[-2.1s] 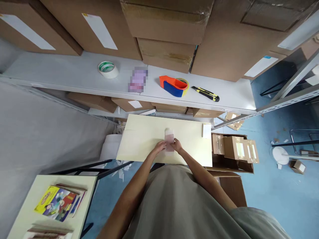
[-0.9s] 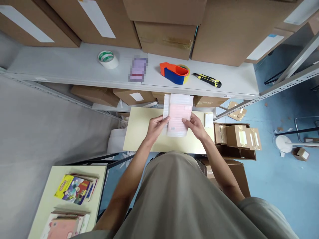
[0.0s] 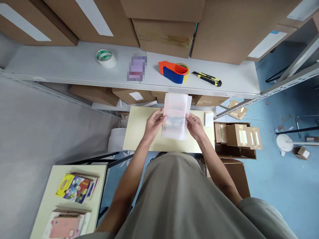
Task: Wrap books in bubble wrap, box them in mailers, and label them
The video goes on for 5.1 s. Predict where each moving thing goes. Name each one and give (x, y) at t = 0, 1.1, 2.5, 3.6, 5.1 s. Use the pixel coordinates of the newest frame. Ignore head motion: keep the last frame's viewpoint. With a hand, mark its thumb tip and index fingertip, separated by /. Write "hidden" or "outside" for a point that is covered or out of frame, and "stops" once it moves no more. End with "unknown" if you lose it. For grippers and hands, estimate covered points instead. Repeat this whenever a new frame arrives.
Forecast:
pink book in bubble wrap: (176, 116) (172, 118) (145, 126) (138, 120) (138, 120)
left hand: (167, 117)/(164, 110) (169, 120)/(165, 117) (141, 128)/(142, 128) (124, 139)/(126, 134) outside
right hand: (186, 114)/(184, 119) (178, 117)/(179, 114) (150, 128)/(152, 126) (137, 131)/(142, 130) outside

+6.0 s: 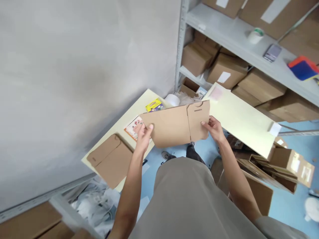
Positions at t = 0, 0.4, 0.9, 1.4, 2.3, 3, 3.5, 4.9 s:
brown cardboard mailer box: (175, 125) (226, 114) (246, 106) (250, 105) (252, 106) (251, 107) (255, 106) (255, 101)
left hand: (153, 126)/(153, 121) (215, 108)/(207, 100) (237, 103)/(234, 94) (238, 93)/(234, 98) (246, 95)/(237, 101) (247, 98)/(237, 103) (245, 98)/(237, 99) (249, 104)/(249, 106)
right hand: (202, 122)/(202, 120) (243, 121)/(245, 117) (258, 120)/(256, 114) (266, 113)/(256, 112) (269, 111)/(259, 113) (270, 110)/(260, 112) (276, 108)/(264, 111) (251, 113)/(248, 114)

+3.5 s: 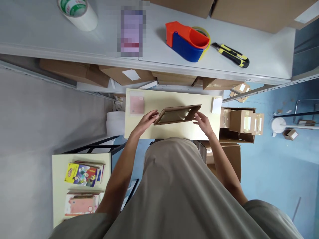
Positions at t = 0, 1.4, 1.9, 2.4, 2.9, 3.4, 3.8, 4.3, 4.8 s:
brown cardboard mailer box: (177, 115) (176, 107) (172, 103) (167, 105) (169, 108) (167, 109) (170, 117) (175, 115) (168, 109)
left hand: (159, 116)/(159, 110) (164, 124)/(169, 121) (165, 124)/(165, 125) (164, 120)/(168, 119) (164, 129)/(171, 130) (162, 129)/(168, 133) (153, 125)/(162, 122) (154, 108)/(164, 108) (168, 128)/(169, 128)
right hand: (195, 113)/(192, 112) (174, 129)/(174, 128) (174, 127)/(173, 126) (171, 118)/(170, 119) (172, 128)/(169, 128) (170, 130)/(169, 131) (182, 118)/(180, 116) (193, 126)/(190, 126) (178, 127)/(175, 127)

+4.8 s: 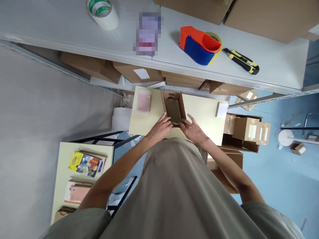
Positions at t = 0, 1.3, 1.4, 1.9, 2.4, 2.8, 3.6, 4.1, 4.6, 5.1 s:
brown cardboard mailer box: (173, 109) (171, 106) (170, 107) (168, 111) (179, 116) (179, 119) (181, 118) (181, 121) stops
left hand: (172, 127)/(173, 128) (172, 126)/(179, 126) (172, 127)/(177, 129) (173, 129)/(176, 128) (163, 116)/(161, 115) (164, 116)/(163, 117) (169, 131)/(163, 105) (171, 122)/(170, 111) (169, 123)/(169, 113) (170, 122)/(169, 119)
right hand: (182, 127)/(178, 127) (178, 124)/(174, 124) (178, 125)/(173, 125) (179, 127)/(174, 127) (193, 129)/(188, 125) (194, 118)/(194, 120) (193, 130)/(202, 110) (198, 124)/(200, 116) (194, 130)/(196, 118) (194, 126)/(194, 121)

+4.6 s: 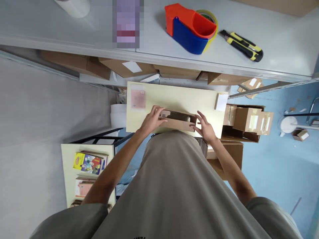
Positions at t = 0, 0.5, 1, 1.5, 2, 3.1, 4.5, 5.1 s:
brown cardboard mailer box: (178, 121) (179, 120) (179, 117) (178, 119) (178, 119) (167, 127) (171, 119) (176, 117)
orange and blue tape dispenser: (191, 29) (191, 29) (191, 29) (191, 29) (191, 29) (164, 85) (170, 126) (170, 125)
left hand: (165, 121)/(164, 110) (166, 119)/(165, 116) (167, 115)/(164, 113) (165, 117)/(163, 113) (163, 118)/(160, 108) (157, 106)/(157, 102) (158, 111)/(160, 115) (164, 114)/(164, 112)
right hand: (191, 126)/(193, 114) (191, 123)/(191, 117) (192, 119)/(191, 114) (192, 120)/(192, 115) (194, 121)/(201, 106) (154, 102)/(162, 96) (163, 126)/(182, 133) (163, 124)/(182, 131)

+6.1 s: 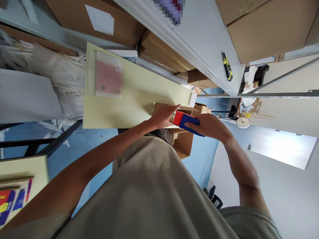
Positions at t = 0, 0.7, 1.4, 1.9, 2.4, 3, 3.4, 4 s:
brown cardboard mailer box: (170, 114) (175, 114) (178, 110) (179, 110) (178, 108) (177, 107) (178, 105) (178, 109)
orange and blue tape dispenser: (188, 123) (197, 120) (195, 118) (196, 116) (197, 111) (197, 105) (202, 98) (196, 104)
left hand: (174, 123)/(182, 104) (171, 117)/(174, 105) (172, 116)/(173, 107) (176, 117)/(171, 110) (176, 117)/(169, 110) (175, 115)/(167, 110) (175, 115)/(167, 109) (174, 118)/(170, 104)
right hand: (183, 124)/(194, 128) (191, 120)/(203, 124) (191, 121)/(198, 117) (193, 119)/(198, 116) (193, 114)/(199, 112) (195, 107)/(199, 105) (201, 101)/(205, 98) (196, 106)/(198, 106)

